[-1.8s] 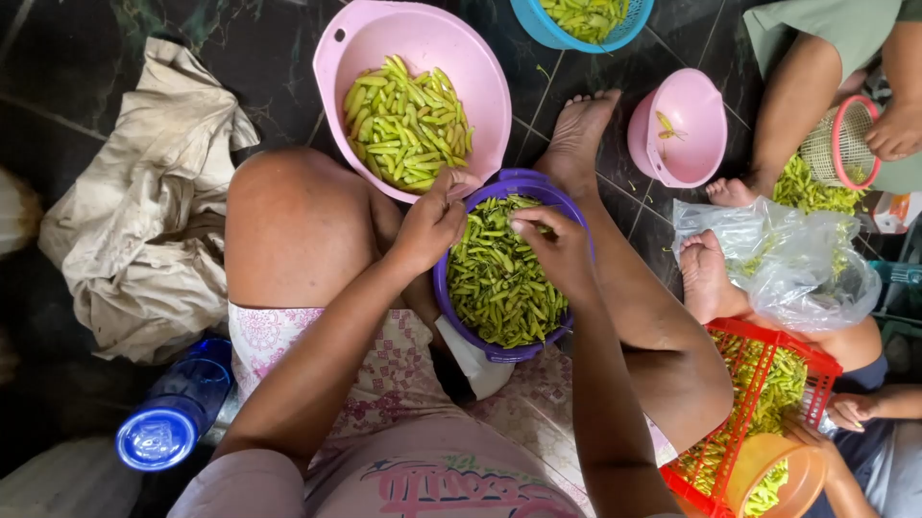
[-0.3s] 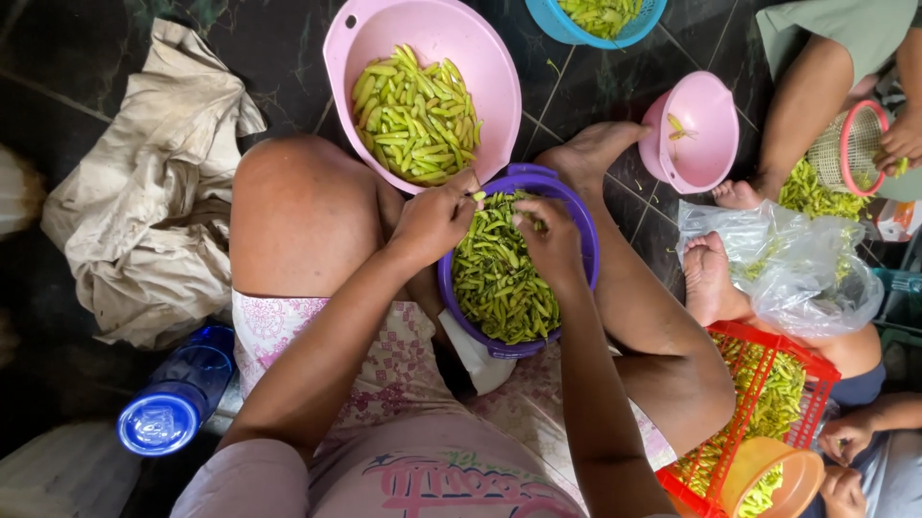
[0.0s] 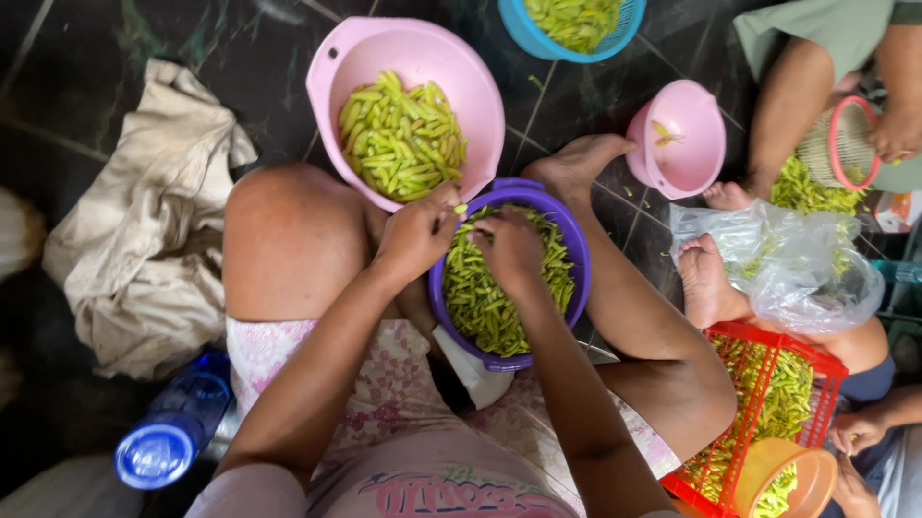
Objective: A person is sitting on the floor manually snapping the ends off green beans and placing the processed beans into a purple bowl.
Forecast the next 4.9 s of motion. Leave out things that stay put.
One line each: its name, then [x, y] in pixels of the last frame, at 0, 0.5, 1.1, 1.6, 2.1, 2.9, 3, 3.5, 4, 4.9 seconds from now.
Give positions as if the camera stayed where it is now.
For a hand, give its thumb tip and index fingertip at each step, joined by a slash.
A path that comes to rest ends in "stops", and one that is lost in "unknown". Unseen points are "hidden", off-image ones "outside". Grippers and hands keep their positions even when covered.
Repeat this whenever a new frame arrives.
green bean pod: hidden [524, 236] [493, 234] [497, 251] [481, 240] hidden hidden hidden hidden hidden
green bean pod: hidden hidden hidden hidden hidden hidden hidden [486, 247] [482, 236] [450, 179]
left hand: [463, 215]/[454, 227] [422, 185]/[428, 147] [474, 234]/[473, 207] [492, 255]/[476, 266] [476, 247]/[480, 230] [434, 188]/[424, 143] [434, 193]/[426, 142] [484, 241]/[476, 252] [485, 240]/[477, 218] [450, 182]/[455, 178]
right hand: [471, 233]/[476, 226] [530, 232]/[525, 222] [519, 238]/[514, 241] [511, 257]/[512, 262] [537, 242]/[535, 240] [481, 251]/[479, 240] [479, 250]/[476, 241] [496, 248]/[490, 243] [495, 241]/[498, 237] [500, 235]/[496, 231]

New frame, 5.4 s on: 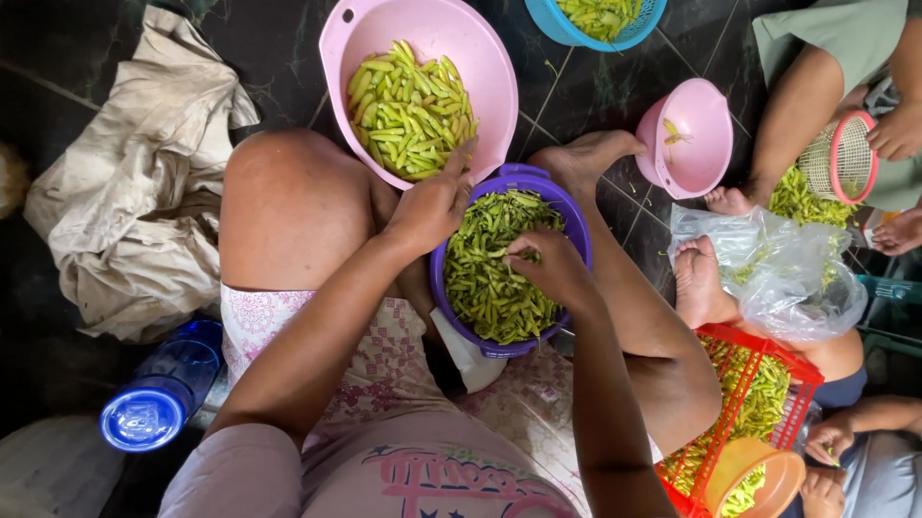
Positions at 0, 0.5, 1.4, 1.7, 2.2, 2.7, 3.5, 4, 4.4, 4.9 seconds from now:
green bean pod: [509, 260] [523, 238] [466, 164] hidden hidden hidden hidden hidden hidden hidden
green bean pod: hidden hidden hidden [563, 266] [523, 246] [501, 199] hidden hidden hidden hidden
green bean pod: hidden hidden hidden hidden hidden hidden hidden [539, 245] [522, 259] hidden
left hand: [465, 180]/[466, 142] [509, 237]/[519, 229] [462, 177]/[464, 156] [517, 235]/[534, 183] [527, 236]/[528, 233] [494, 188]/[509, 191] [503, 198]/[502, 136] [524, 244]/[533, 235] [527, 244]/[531, 244] [503, 207]/[504, 197]
right hand: [510, 254]/[508, 245] [537, 238]/[535, 235] [543, 295]/[545, 276] [565, 278]/[571, 262] [528, 256]/[525, 253] [584, 256]/[591, 246] [550, 240]/[546, 232] [559, 247]/[551, 236] [550, 253]/[543, 245] [566, 253]/[562, 242]

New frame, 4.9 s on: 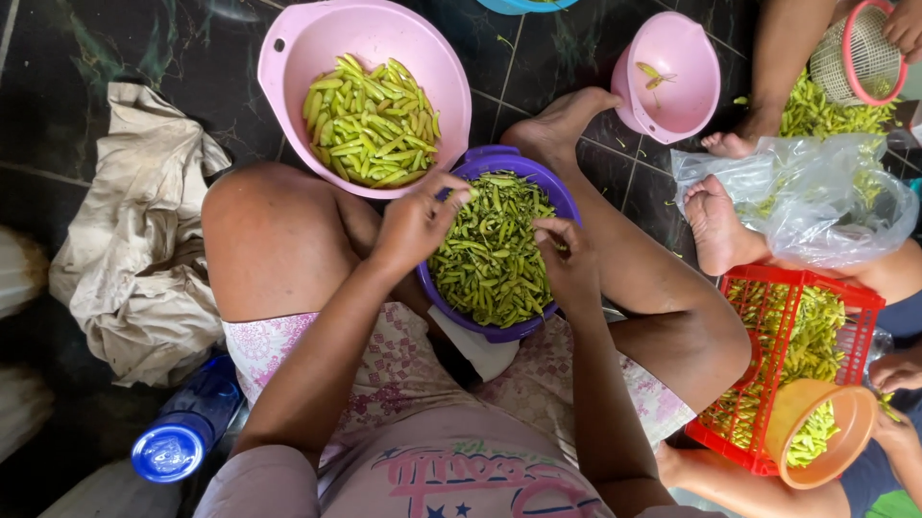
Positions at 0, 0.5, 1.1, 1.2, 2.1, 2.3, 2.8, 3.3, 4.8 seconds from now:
green bean pod: hidden hidden hidden hidden hidden [503, 222] [482, 200] [447, 169] hidden
left hand: [463, 199]/[464, 189] [414, 169]/[385, 121] [476, 216]/[487, 209] [479, 220]/[489, 206] [406, 169]/[379, 123] [458, 196]/[448, 148] [479, 212]/[491, 202] [451, 182]/[470, 177] [425, 170]/[444, 169]
right hand: [541, 232]/[537, 222] [515, 219]/[517, 215] [497, 228]/[494, 227] [494, 225]/[490, 225] [514, 247]/[513, 242] [522, 228]/[516, 221] [491, 225]/[488, 207] [527, 232]/[506, 221] [499, 226]/[494, 207]

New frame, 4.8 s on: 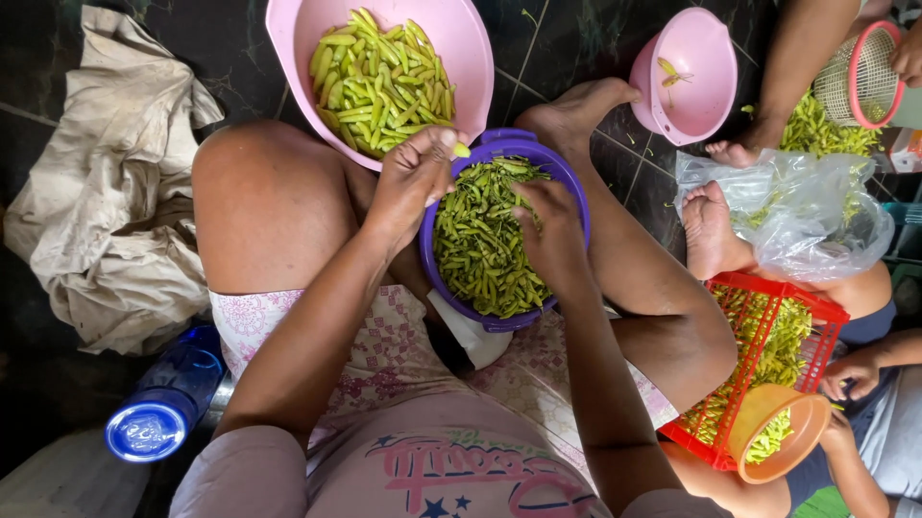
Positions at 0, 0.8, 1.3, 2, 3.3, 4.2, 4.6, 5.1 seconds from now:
green bean pod: hidden hidden hidden hidden [532, 207] [510, 201] [509, 206] [518, 212]
left hand: [448, 137]/[468, 139] [503, 185]/[511, 164] [503, 189]/[509, 183] [494, 192]/[500, 188] [510, 211]/[518, 203] [500, 194]/[510, 191] [501, 189]/[516, 190] [507, 205]/[524, 206]
right hand: [515, 206]/[512, 185] [536, 195]/[538, 183] [526, 185]/[525, 180] [526, 232]/[514, 216] [532, 220]/[529, 208] [522, 207]/[524, 191] [518, 217]/[521, 203] [524, 224]/[523, 214]

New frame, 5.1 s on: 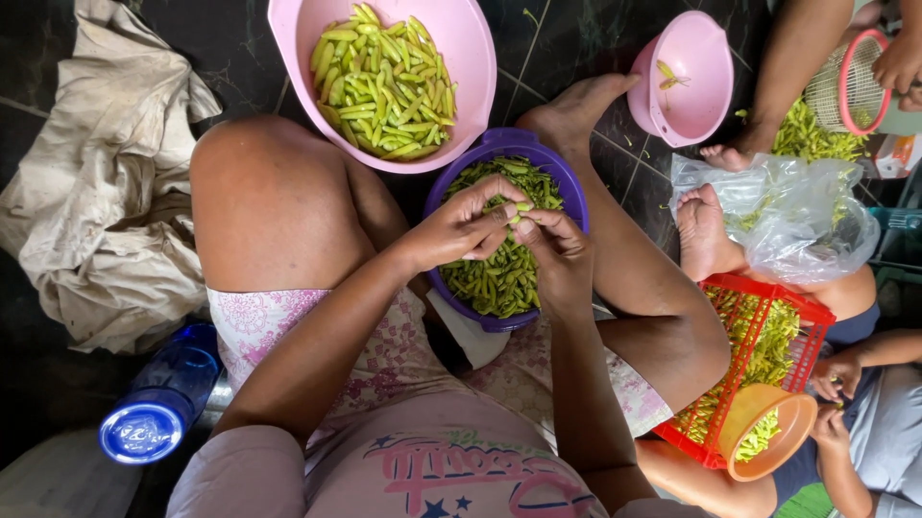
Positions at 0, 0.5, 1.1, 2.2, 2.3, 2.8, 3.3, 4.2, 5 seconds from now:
green bean pod: [519, 211] [483, 188] [469, 175] hidden hidden hidden hidden hidden hidden
green bean pod: hidden hidden hidden [523, 201] [519, 196] [520, 201] [504, 191] [503, 203] [510, 208]
left hand: [509, 205]/[525, 206] [483, 182]/[495, 189] [466, 178]/[478, 175] [502, 189]/[517, 141] [511, 200]/[530, 164] [512, 207]/[521, 195] [500, 196]/[510, 184] [510, 210]/[512, 214] [503, 213]/[526, 192]
right hand: [523, 224]/[522, 214] [540, 203]/[555, 180] [501, 204]/[490, 189] [549, 202]/[550, 193] [539, 198]/[541, 187] [543, 199]/[540, 200] [482, 243]/[492, 239] [531, 210]/[531, 203] [539, 221]/[549, 199]

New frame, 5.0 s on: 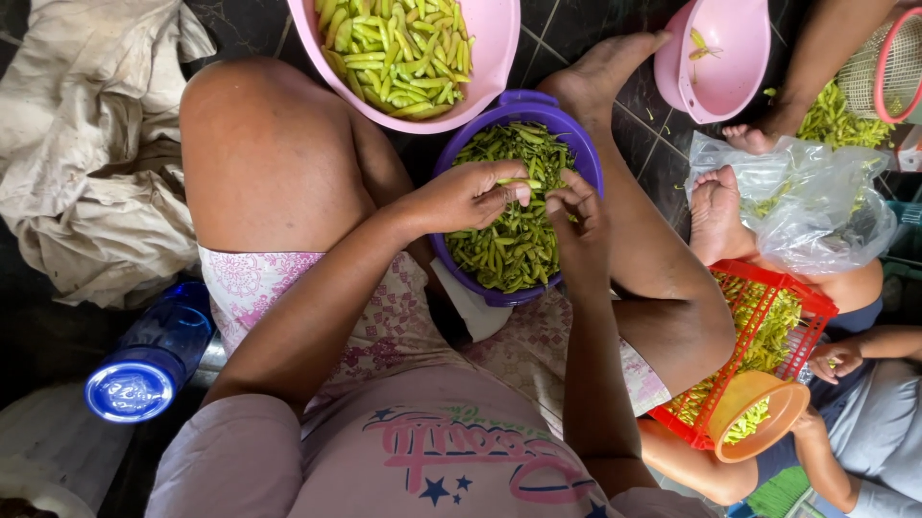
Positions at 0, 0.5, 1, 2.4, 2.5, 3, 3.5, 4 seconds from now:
green bean pod: [521, 184] [520, 165] hidden hidden hidden hidden hidden hidden
green bean pod: hidden hidden [528, 177] [450, 76] [437, 74] hidden hidden hidden
left hand: [514, 189]/[540, 168] [506, 168]/[515, 185] [508, 156]/[505, 186] [455, 95]/[466, 95] [447, 86]/[461, 81] [500, 152]/[511, 82] [517, 169]/[523, 164] [491, 131]/[490, 131]
right hand: [551, 200]/[563, 177] [509, 211]/[503, 204] [548, 176]/[550, 173] [469, 209]/[466, 176] [480, 210]/[474, 182] [534, 185]/[537, 175] [538, 165]/[537, 170] [485, 200]/[496, 190]

